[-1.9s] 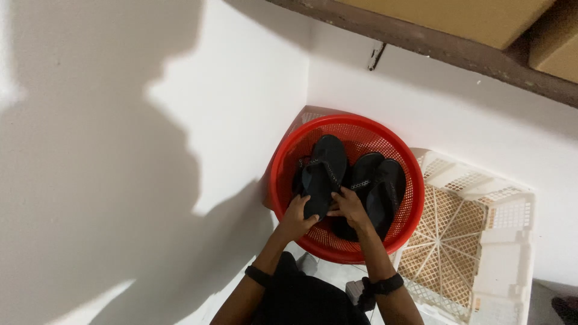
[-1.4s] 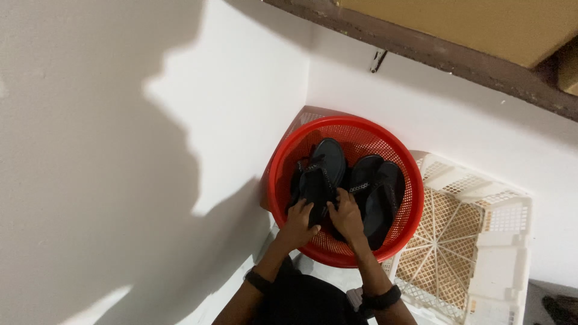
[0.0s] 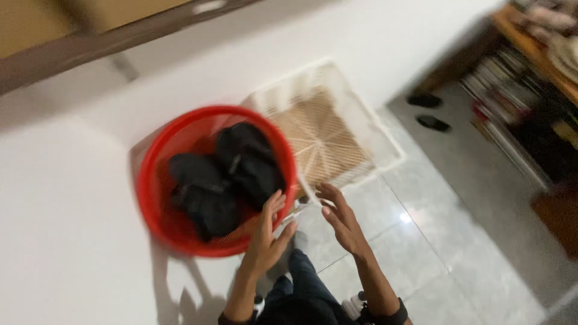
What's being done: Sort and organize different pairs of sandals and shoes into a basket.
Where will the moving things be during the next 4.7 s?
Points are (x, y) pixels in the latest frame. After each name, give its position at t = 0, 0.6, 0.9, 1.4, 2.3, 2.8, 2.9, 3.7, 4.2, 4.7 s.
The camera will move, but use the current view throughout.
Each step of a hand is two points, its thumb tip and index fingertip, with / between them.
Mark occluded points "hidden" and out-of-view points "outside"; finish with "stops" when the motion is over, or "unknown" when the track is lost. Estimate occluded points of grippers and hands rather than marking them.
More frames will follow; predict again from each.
left hand: (295, 223)/(280, 192) (496, 280)/(487, 244) outside outside outside outside outside outside outside outside
right hand: (322, 208)/(321, 185) (558, 310)/(550, 279) outside outside outside outside outside outside outside outside

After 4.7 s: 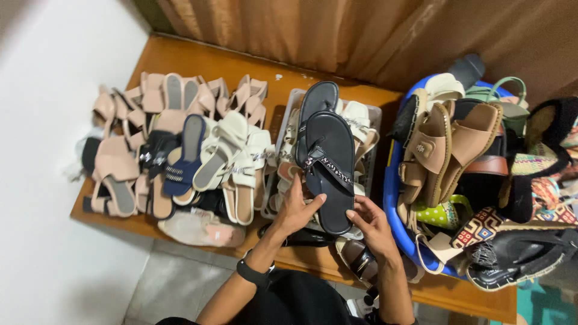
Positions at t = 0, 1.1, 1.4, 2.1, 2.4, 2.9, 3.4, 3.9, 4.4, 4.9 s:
black flip-flop with studded straps: (331, 172) outside outside outside outside outside outside hidden outside outside
left hand: (324, 194)/(309, 169) outside outside outside unknown
right hand: (348, 213)/(347, 201) outside outside outside outside unknown

